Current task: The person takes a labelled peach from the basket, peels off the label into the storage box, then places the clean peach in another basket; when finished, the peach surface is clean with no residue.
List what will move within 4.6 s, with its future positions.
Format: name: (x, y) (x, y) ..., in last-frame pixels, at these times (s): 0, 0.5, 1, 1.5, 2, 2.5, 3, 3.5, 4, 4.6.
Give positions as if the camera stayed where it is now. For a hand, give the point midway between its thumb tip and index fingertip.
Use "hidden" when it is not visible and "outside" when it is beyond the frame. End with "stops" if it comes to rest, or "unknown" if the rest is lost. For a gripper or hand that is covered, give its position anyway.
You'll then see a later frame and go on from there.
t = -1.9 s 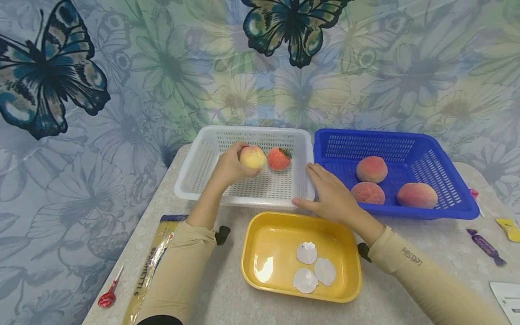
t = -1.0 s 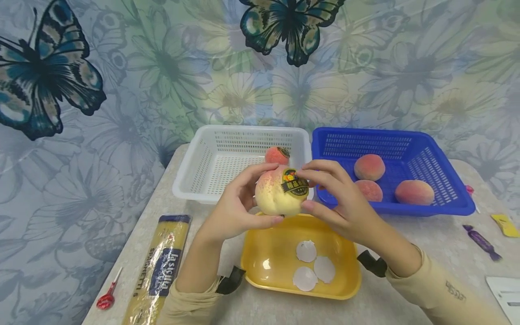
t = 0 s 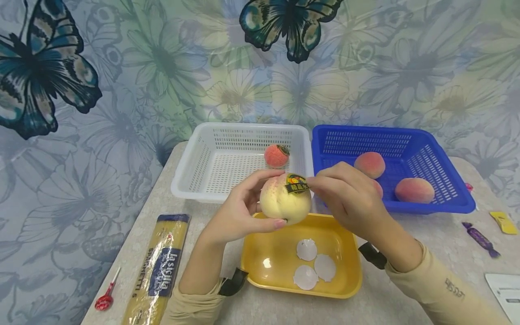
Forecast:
pale yellow peach: (285, 200) (286, 203) (288, 205) (271, 190) (263, 184) (263, 183) (263, 184) (263, 184) (261, 180) (271, 186)
round black-and-gold label with white back: (297, 184) (300, 181) (313, 172) (327, 208) (297, 256) (283, 269) stops
left hand: (278, 198) (280, 201) (281, 203) (263, 190) (255, 183) (255, 183) (256, 184) (256, 183) (253, 176) (266, 180)
right hand: (304, 185) (310, 182) (317, 177) (327, 210) (291, 252) (277, 264) (277, 266) (280, 262) (354, 214) (434, 195)

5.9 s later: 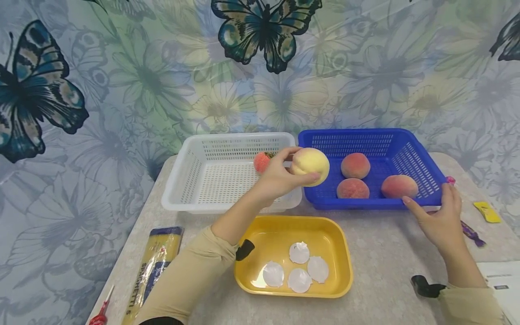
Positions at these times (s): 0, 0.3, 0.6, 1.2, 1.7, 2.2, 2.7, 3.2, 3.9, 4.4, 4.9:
pale yellow peach: (310, 166) (323, 167) (334, 163) (336, 160) (334, 164) (334, 168) (336, 157) (327, 160) stops
left hand: (305, 162) (318, 165) (328, 162) (326, 157) (326, 162) (326, 166) (332, 159) (303, 140) (245, 158) (251, 160) (258, 163)

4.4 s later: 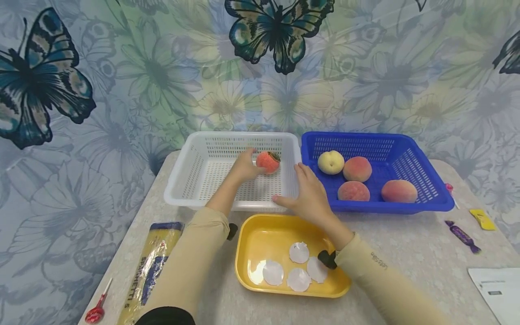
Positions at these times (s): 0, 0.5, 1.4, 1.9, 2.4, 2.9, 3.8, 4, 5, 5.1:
red-orange peach: (267, 162) (269, 161) (270, 153) (270, 158) (271, 184) (272, 192) (271, 194) (271, 194) (258, 186) (258, 186)
round black-and-gold label with white back: (274, 156) (274, 157) (277, 149) (282, 153) (290, 179) (287, 180) (297, 180) (303, 183) (290, 246) (287, 245)
left hand: (255, 159) (262, 162) (266, 154) (269, 157) (273, 177) (273, 185) (270, 186) (271, 187) (254, 179) (253, 179)
right hand: (278, 180) (280, 181) (280, 181) (286, 169) (293, 178) (284, 189) (297, 182) (302, 186) (286, 247) (282, 246)

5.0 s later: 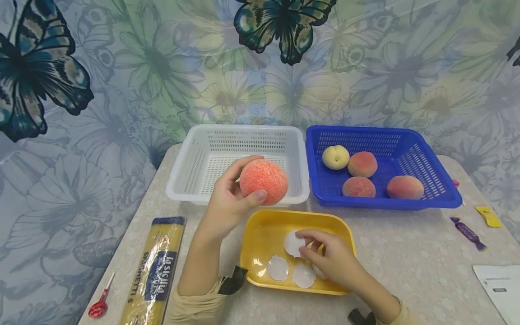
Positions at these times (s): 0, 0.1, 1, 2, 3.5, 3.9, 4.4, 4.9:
red-orange peach: (264, 182) (264, 183) (270, 185) (279, 185) (337, 171) (342, 173) stops
round black-and-gold label with white back: (295, 243) (291, 242) (279, 243) stops
left hand: (260, 176) (260, 176) (267, 179) (274, 185) (336, 171) (340, 175) stops
right hand: (291, 244) (286, 243) (275, 244) (340, 218) (427, 190) (427, 190) unknown

